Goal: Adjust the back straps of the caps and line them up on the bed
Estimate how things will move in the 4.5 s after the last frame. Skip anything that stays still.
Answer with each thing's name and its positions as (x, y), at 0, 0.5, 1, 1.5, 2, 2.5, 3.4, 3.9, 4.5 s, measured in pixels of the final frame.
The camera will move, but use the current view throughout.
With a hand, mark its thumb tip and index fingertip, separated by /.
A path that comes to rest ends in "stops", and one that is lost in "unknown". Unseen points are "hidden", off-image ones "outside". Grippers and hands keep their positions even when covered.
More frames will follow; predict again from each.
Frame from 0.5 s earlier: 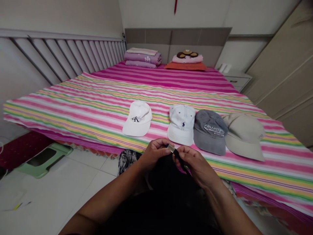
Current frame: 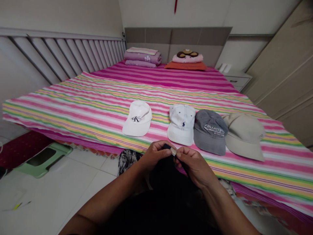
navy baseball cap: (168, 178) (168, 177) (169, 176) (170, 177) (170, 176) (170, 179) (171, 183) (172, 184) (173, 184)
left hand: (173, 153)/(175, 150) (173, 150)/(175, 148) (173, 150)/(173, 149) (172, 148)/(171, 149) (164, 148)/(161, 148) (172, 152)/(167, 155) (169, 155)/(167, 156) (171, 156)/(167, 156) (170, 158)/(165, 152)
right hand: (176, 153)/(178, 157) (175, 152)/(177, 155) (170, 154)/(175, 150) (172, 154)/(176, 153) (173, 154)/(177, 154) (171, 157)/(174, 155) (175, 158)/(177, 164) (178, 152)/(182, 164) (181, 150)/(179, 160)

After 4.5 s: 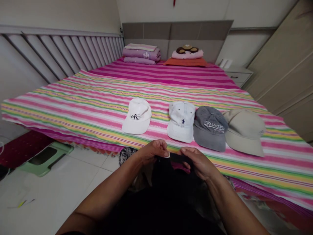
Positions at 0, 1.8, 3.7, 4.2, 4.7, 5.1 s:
navy baseball cap: (173, 181) (172, 155) hidden (168, 164) (151, 160) (147, 153)
right hand: (180, 147)/(179, 157) (201, 132)/(188, 134) unknown

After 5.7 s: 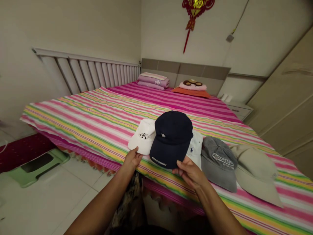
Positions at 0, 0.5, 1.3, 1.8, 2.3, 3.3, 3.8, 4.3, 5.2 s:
navy baseball cap: (172, 138) (164, 127) (163, 140) (169, 142) stops
white CK logo cap: (143, 136) (114, 130) (129, 134) (144, 140) (173, 185) (176, 191) (178, 194) (188, 203) (202, 226)
left hand: (138, 147)/(136, 144) (111, 149)/(109, 144) (121, 154)/(119, 145) (130, 168)/(129, 158) unknown
right hand: (177, 162)/(174, 153) (164, 140)/(165, 137) (167, 155)/(169, 157) (172, 168)/(169, 167) (199, 186)/(191, 182) unknown

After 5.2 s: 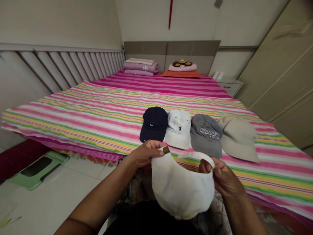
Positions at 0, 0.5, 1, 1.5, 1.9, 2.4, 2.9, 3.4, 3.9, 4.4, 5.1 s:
white CK logo cap: (182, 186) (172, 190) (172, 192) (172, 190) (171, 189) (171, 189) (171, 189) (170, 192) (170, 192) stops
left hand: (165, 155)/(166, 152) (169, 153)/(170, 154) (174, 157)/(174, 152) (180, 165)/(178, 156) (172, 154)/(169, 147) (170, 152)/(168, 147) (170, 155)/(169, 148) (173, 158)/(172, 149) (174, 160)/(173, 151) (170, 149)/(171, 152) (172, 155)/(171, 155)
right hand: (216, 169)/(209, 169) (207, 157)/(199, 161) (187, 153)/(186, 161) (182, 154)/(182, 160) (188, 150)/(191, 161) (183, 152)/(187, 160) (182, 151)/(186, 160) (178, 151)/(180, 159) (177, 157)/(182, 155) (181, 150)/(182, 155) (177, 158)/(180, 164)

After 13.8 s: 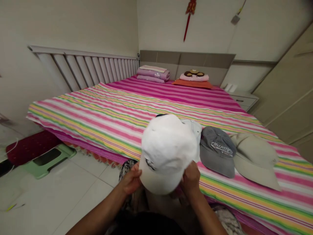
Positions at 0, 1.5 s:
white CK logo cap: (167, 153) (139, 126)
left hand: (143, 171)/(148, 161) (129, 136)/(129, 134)

